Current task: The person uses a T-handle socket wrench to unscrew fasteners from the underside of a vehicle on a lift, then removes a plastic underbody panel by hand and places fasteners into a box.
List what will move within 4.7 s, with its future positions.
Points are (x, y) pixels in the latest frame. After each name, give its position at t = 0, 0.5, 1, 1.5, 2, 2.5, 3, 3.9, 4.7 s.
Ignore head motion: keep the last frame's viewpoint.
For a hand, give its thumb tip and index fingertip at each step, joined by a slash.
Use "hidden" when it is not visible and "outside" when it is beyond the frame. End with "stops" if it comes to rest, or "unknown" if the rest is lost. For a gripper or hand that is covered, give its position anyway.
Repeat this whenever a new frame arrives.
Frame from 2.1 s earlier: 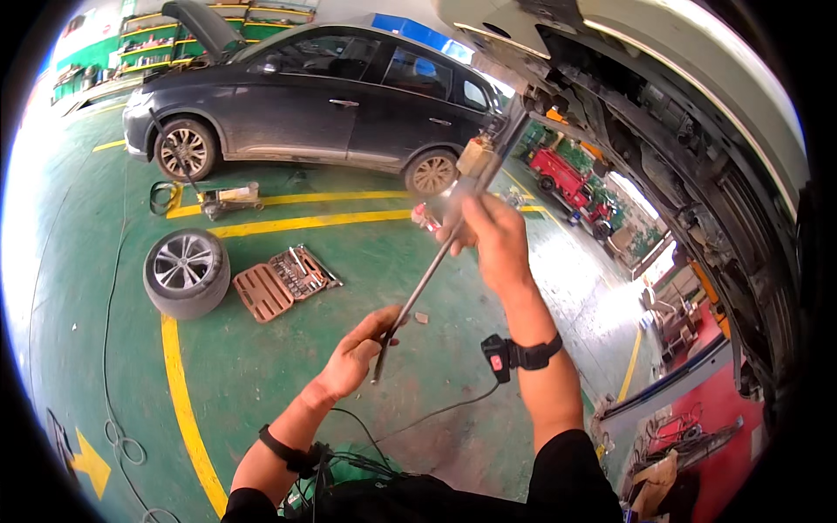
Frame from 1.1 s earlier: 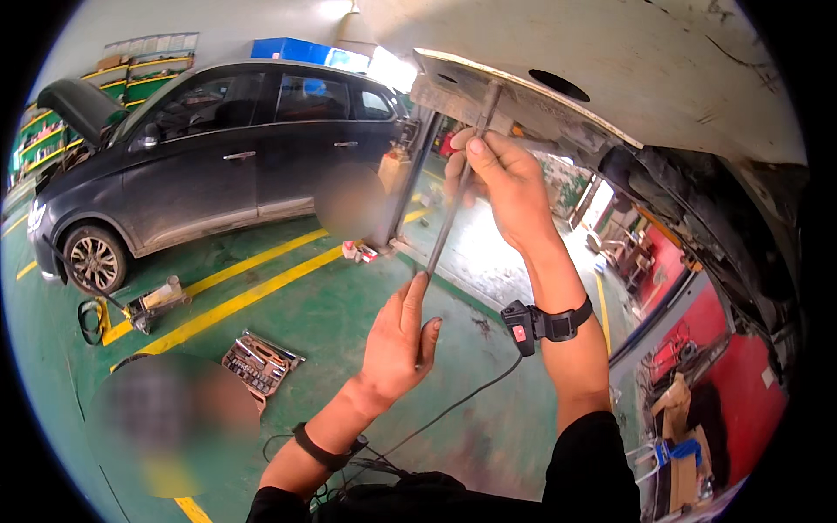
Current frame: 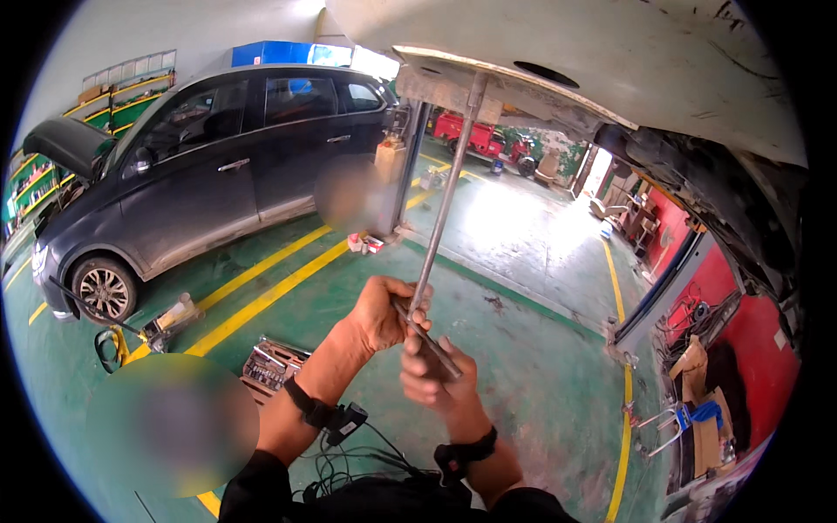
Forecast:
metal T-handle socket wrench: (442, 216) (454, 213) (457, 208) (455, 203) (441, 193) (446, 193) (441, 194) (440, 196) (446, 202)
left hand: (408, 284)/(426, 288) (460, 242)/(461, 250) (462, 232)/(467, 242) (467, 204)/(466, 223) (463, 176)/(462, 197) (475, 167)/(468, 185) (459, 150)/(470, 165) (459, 132)/(466, 148) (467, 119)/(472, 137)
right hand: (437, 342)/(407, 356) (415, 292)/(411, 297) (506, 321)/(490, 295) (429, 304)/(413, 283) (392, 319)/(372, 299) (413, 348)/(404, 337) (454, 238)/(448, 222) (433, 204)/(426, 205) (425, 215)/(422, 220)

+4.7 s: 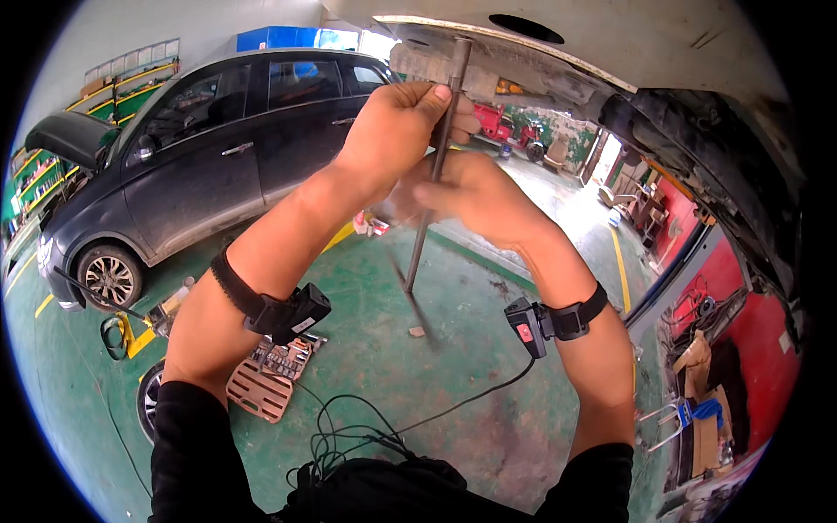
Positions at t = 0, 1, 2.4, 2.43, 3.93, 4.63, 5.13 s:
metal T-handle socket wrench: (434, 177) (413, 189) (381, 136) (382, 136) (382, 131) (377, 130) (370, 132)
left hand: (455, 89)/(463, 109) (362, 87)/(373, 91) (385, 188)/(370, 204) (383, 189)/(368, 203) (385, 145)/(377, 163) (388, 144)/(385, 160) (382, 144)/(368, 163)
right hand: (411, 189)/(409, 195) (387, 182)/(400, 200) (360, 111)/(366, 126) (361, 113)/(365, 128) (403, 241)/(403, 228) (373, 104)/(369, 103) (369, 81)/(367, 94)

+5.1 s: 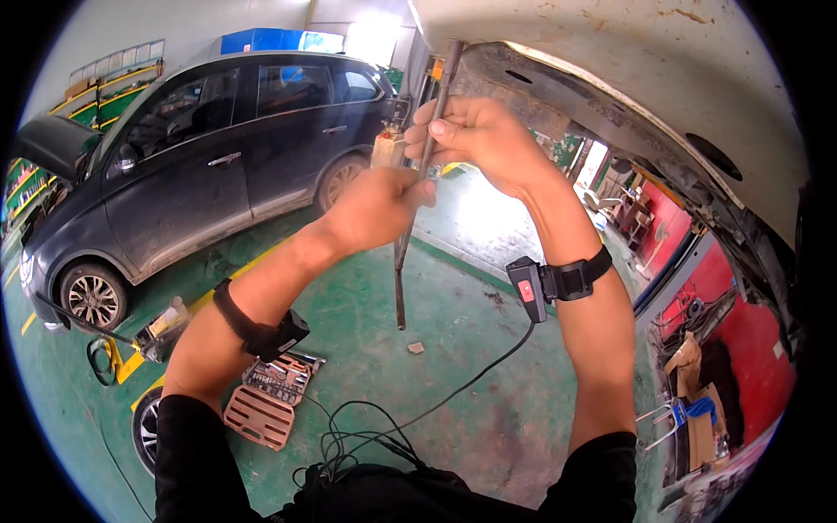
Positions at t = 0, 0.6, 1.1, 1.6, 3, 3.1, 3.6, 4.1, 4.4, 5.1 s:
metal T-handle socket wrench: (421, 173) (427, 164) (424, 166) (423, 162) (412, 181) (412, 181) (397, 297) (398, 288) (418, 200) (441, 144)
left hand: (432, 185)/(411, 205) (437, 172)/(425, 189) (431, 182)/(419, 197) (433, 159)/(421, 180) (421, 132)/(431, 165) (419, 142)/(429, 173) (386, 210)/(393, 206) (377, 211)/(382, 228) (383, 207)/(391, 226) (448, 163)/(429, 175)
right hand: (431, 112)/(422, 126) (424, 115)/(425, 125) (426, 113)/(428, 127) (421, 112)/(425, 121) (465, 59)/(442, 58) (461, 65)/(439, 62) (385, 234)/(375, 240) (391, 223)/(382, 227) (428, 130)/(419, 134) (456, 96)/(447, 104)

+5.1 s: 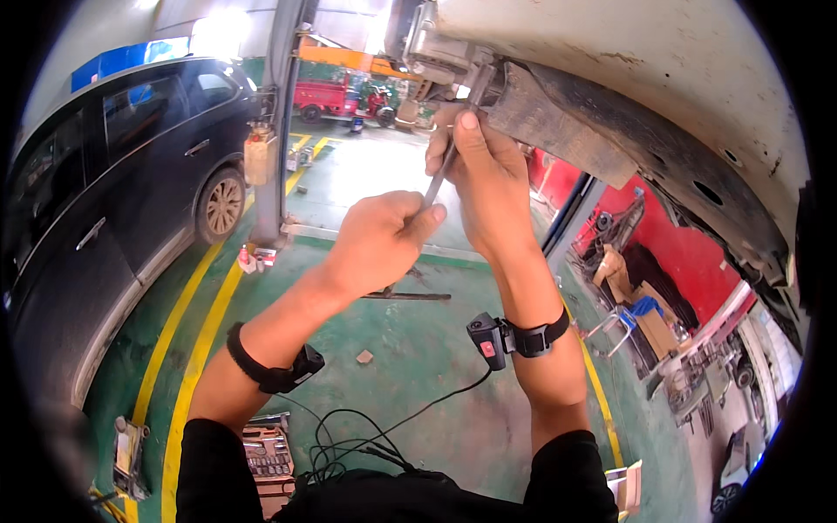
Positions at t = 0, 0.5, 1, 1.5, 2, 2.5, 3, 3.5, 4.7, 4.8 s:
left hand: (439, 213)/(408, 232) (446, 205)/(422, 228) (445, 194)/(422, 218) (445, 191)/(416, 219) (457, 185)/(425, 216) (453, 173)/(427, 197) (451, 169)/(427, 185) (455, 152)/(431, 173) (464, 148)/(436, 163) (462, 145)/(436, 160)
right hand: (468, 115)/(435, 122) (477, 108)/(435, 122) (457, 213)/(442, 223) (423, 309)/(426, 324) (349, 276)/(338, 264) (379, 362)/(378, 346) (409, 237)/(403, 236) (411, 215)/(404, 218) (413, 207)/(423, 221) (410, 211)/(415, 215)

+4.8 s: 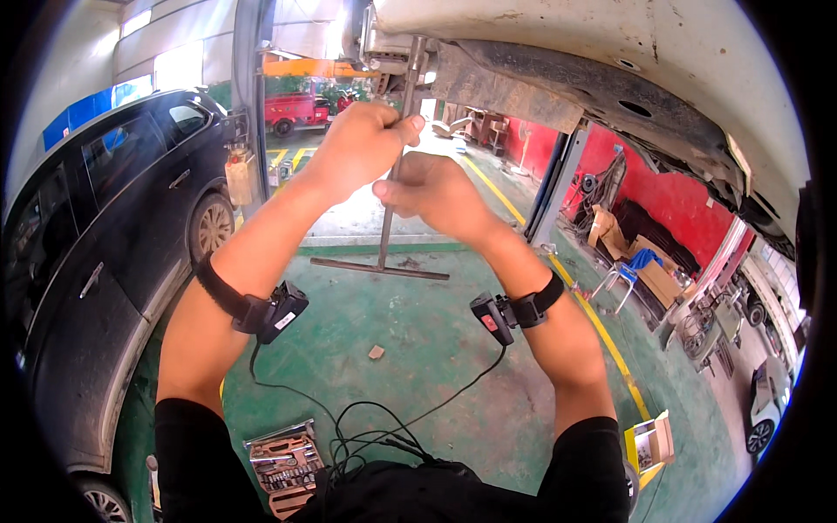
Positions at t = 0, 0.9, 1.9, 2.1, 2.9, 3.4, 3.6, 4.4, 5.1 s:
metal T-handle socket wrench: (399, 157) (409, 156) (406, 155) (407, 156) (409, 152) (412, 160) (413, 160) (411, 169) (433, 214)
left hand: (422, 123)/(403, 141) (429, 135)/(400, 154) (420, 164)/(397, 176) (414, 207)/(394, 211) (417, 184)/(410, 193) (419, 165)/(414, 177) (425, 88)/(417, 102) (420, 41)/(416, 59) (410, 107)/(417, 117)
right hand: (387, 189)/(393, 193) (388, 187)/(413, 193) (344, 239)/(343, 233) (398, 235)/(399, 229) (433, 236)/(431, 235) (407, 232)/(400, 221) (393, 231)/(391, 232) (385, 205)/(393, 226) (407, 248)/(434, 259)

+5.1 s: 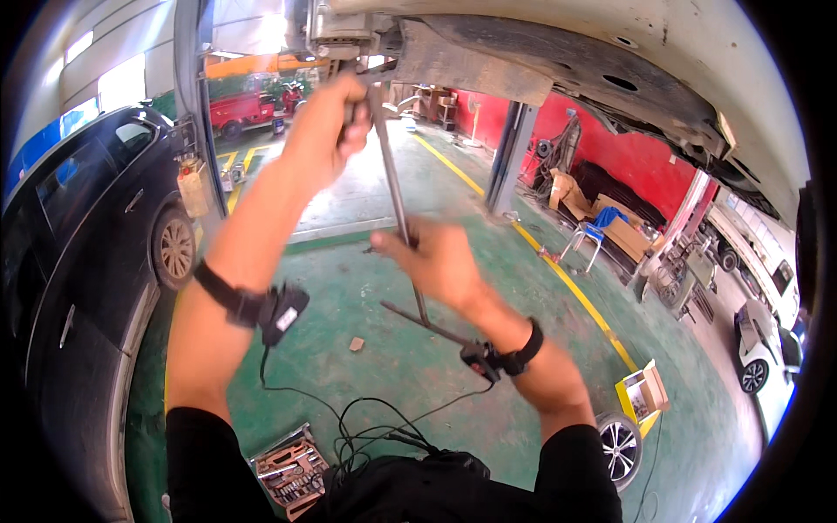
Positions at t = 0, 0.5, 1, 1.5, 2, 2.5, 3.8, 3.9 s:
metal T-handle socket wrench: (396, 203) (425, 337) (480, 387) (543, 393) (605, 328) (578, 312) (459, 286) (459, 285)
left hand: (358, 92)/(367, 102) (397, 252)/(408, 267) (455, 233)/(461, 248) (389, 52)/(353, 75) (383, 58)/(353, 69) (431, 60)/(396, 71) (392, 300)/(397, 317) (396, 297)/(402, 314)
right hand: (374, 242)/(402, 248) (414, 355)/(430, 358) (470, 400)/(479, 406) (529, 400)/(525, 409) (595, 325)/(586, 343) (567, 311)/(561, 330) (452, 260)/(439, 270) (450, 258)/(437, 268)

